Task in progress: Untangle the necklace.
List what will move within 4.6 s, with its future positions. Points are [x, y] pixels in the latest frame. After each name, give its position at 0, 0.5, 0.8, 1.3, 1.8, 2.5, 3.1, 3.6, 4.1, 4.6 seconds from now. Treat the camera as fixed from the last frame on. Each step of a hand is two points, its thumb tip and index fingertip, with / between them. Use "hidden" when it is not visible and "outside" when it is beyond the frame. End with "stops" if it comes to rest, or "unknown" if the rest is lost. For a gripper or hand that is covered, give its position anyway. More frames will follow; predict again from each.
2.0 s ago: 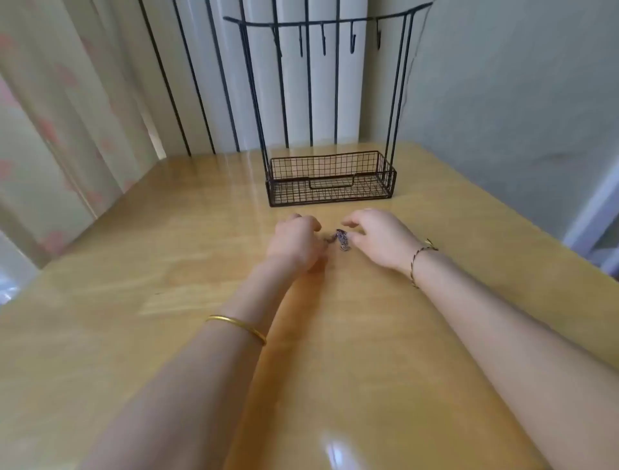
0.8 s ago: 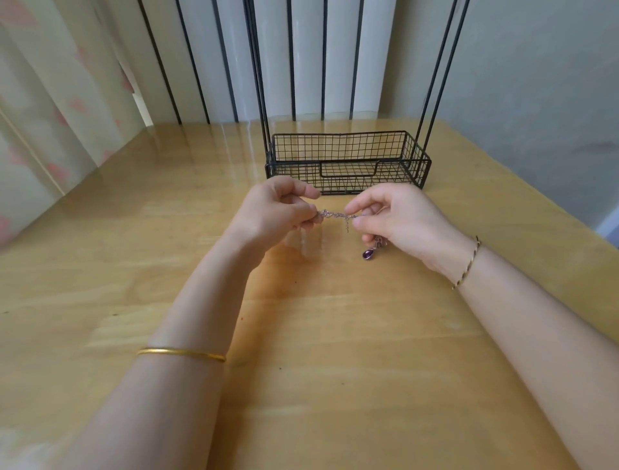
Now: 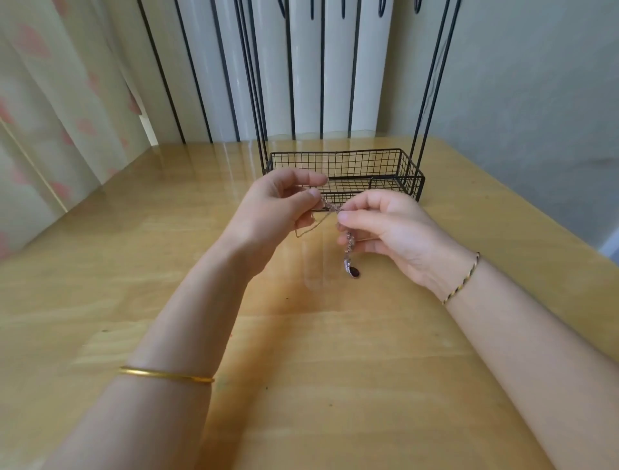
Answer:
silver chain necklace with purple pendant: [345, 231] [339, 213] [347, 235] [342, 225] [341, 222] [332, 229] [344, 222] [334, 221] [345, 223] [336, 218]
left hand: [315, 194]/[326, 183] [307, 201]/[315, 179] [307, 180]/[313, 179] [302, 165]/[318, 165] [309, 171]/[328, 164] [314, 165]/[334, 156] [342, 188]/[343, 187] [332, 180]/[333, 182] [320, 173]/[325, 172] [300, 159]/[306, 146]
right hand: [336, 218]/[338, 214] [341, 212]/[344, 217] [339, 226]/[338, 215] [331, 213]/[332, 206] [325, 203]/[325, 208] [337, 198]/[348, 195] [348, 175]/[343, 188] [344, 181]/[337, 186] [345, 191]/[346, 192] [355, 201]/[349, 204]

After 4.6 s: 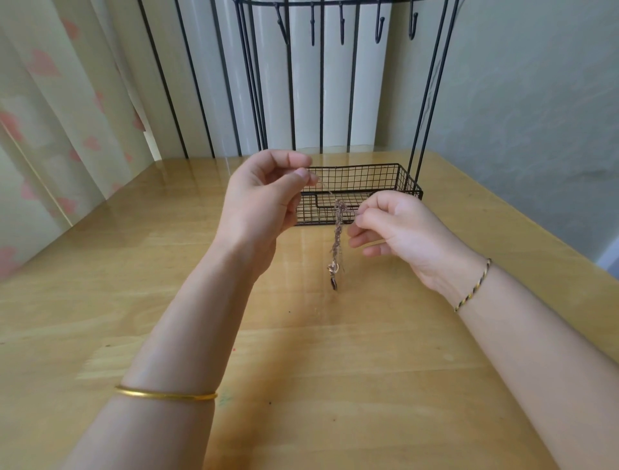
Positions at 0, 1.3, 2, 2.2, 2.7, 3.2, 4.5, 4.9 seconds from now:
silver chain necklace with purple pendant: [338, 233] [358, 226] [323, 233] [340, 244] [330, 247] [340, 247] [333, 237] [347, 245]
left hand: [303, 176]/[308, 164] [342, 201]/[339, 203] [330, 201]/[324, 205] [333, 211]/[322, 212] [324, 214]/[319, 218] [339, 216]/[329, 225] [334, 214]/[328, 217] [319, 199]/[323, 200]
right hand: [356, 216]/[350, 218] [354, 188]/[355, 184] [339, 200]/[337, 207] [338, 201]/[337, 211] [332, 207]/[333, 220] [344, 208]/[344, 224] [348, 212]/[349, 206] [349, 221]/[342, 220]

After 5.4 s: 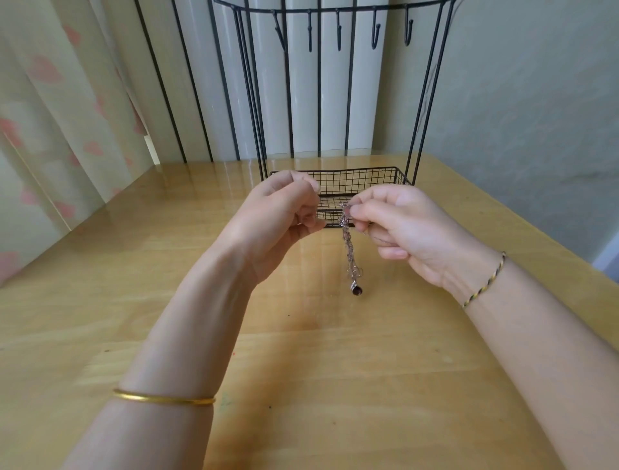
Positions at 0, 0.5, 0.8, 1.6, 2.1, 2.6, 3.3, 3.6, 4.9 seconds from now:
silver chain necklace with purple pendant: [348, 242] [338, 221] [342, 227] [340, 261] [342, 239] [321, 237] [341, 224] [339, 231] [338, 217]
left hand: [315, 199]/[317, 191] [320, 191]/[324, 178] [326, 198]/[329, 201] [314, 199]/[334, 189] [325, 213]/[338, 234] [305, 188]/[329, 198] [319, 218]/[331, 216] [344, 232]/[332, 231] [330, 214]/[337, 208]
right hand: [352, 214]/[349, 216] [369, 191]/[372, 199] [364, 195]/[363, 197] [345, 277]/[323, 287] [349, 229]/[339, 231] [358, 227]/[336, 209] [372, 176]/[365, 185] [361, 185]/[359, 197] [338, 220]/[340, 229]

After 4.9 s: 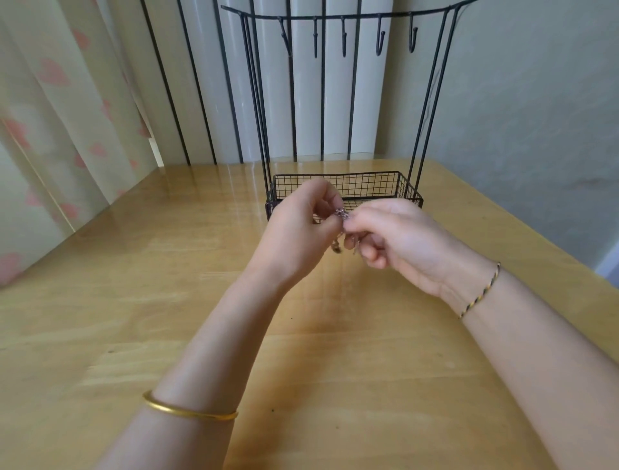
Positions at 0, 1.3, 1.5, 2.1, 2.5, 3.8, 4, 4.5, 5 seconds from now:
silver chain necklace with purple pendant: [341, 221] [338, 243] [336, 247] [352, 226] [343, 225] [324, 216] [331, 215] [333, 219] [333, 205]
left hand: [334, 218]/[341, 213] [326, 204]/[327, 217] [333, 211]/[327, 220] [327, 215]/[335, 216] [358, 222]/[344, 224] [324, 197]/[336, 198] [329, 200]/[344, 201] [329, 207]/[334, 197] [321, 193]/[326, 182]
right hand: [342, 224]/[343, 233] [352, 249]/[335, 240] [335, 259]/[330, 248] [359, 212]/[368, 212] [356, 217]/[359, 217] [359, 222]/[353, 215] [341, 219]/[340, 222] [349, 224]/[352, 214] [318, 234]/[323, 239]

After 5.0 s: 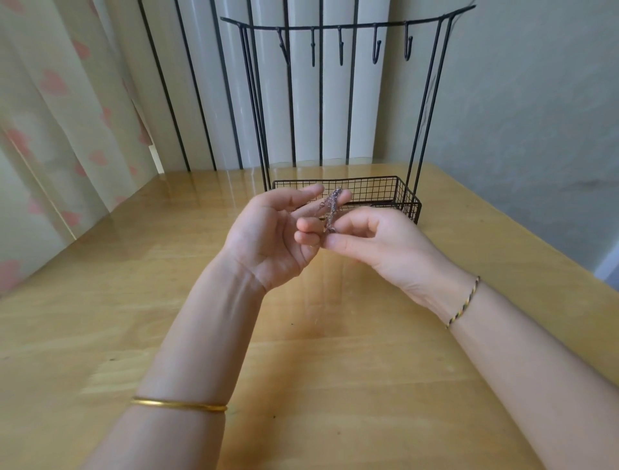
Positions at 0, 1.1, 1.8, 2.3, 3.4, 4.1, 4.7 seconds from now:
silver chain necklace with purple pendant: [332, 211] [340, 210] [356, 204] [364, 206] [350, 218] [356, 219] [349, 210]
left hand: [320, 200]/[324, 189] [300, 167]/[328, 181] [323, 191]/[331, 191] [329, 225]/[334, 220] [323, 207]/[331, 212] [349, 240]/[364, 231] [329, 206]/[340, 212]
right hand: [318, 240]/[322, 244] [363, 223]/[358, 216] [371, 204]/[368, 208] [399, 193]/[400, 196] [354, 222]/[353, 223] [360, 204]/[351, 206] [350, 212]/[353, 207]

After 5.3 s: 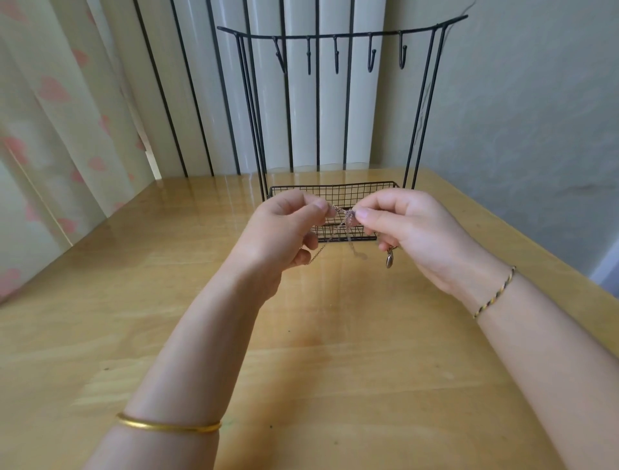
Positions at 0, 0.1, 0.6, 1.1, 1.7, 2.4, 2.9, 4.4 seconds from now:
silver chain necklace with purple pendant: [347, 220] [346, 222] [346, 220] [343, 220] [356, 216] [344, 217] [343, 212] [347, 206]
left hand: [326, 205]/[333, 215] [324, 202]/[333, 213] [323, 198]/[332, 210] [320, 197]/[329, 208] [329, 201]/[334, 207] [335, 205]/[339, 210] [329, 204]/[335, 213] [339, 201]/[343, 204]
right hand: [354, 212]/[347, 220] [351, 220]/[344, 225] [349, 218]/[342, 213] [353, 216]/[342, 197] [335, 219]/[341, 209] [351, 208]/[356, 212] [350, 212]/[348, 207] [346, 203]/[346, 206]

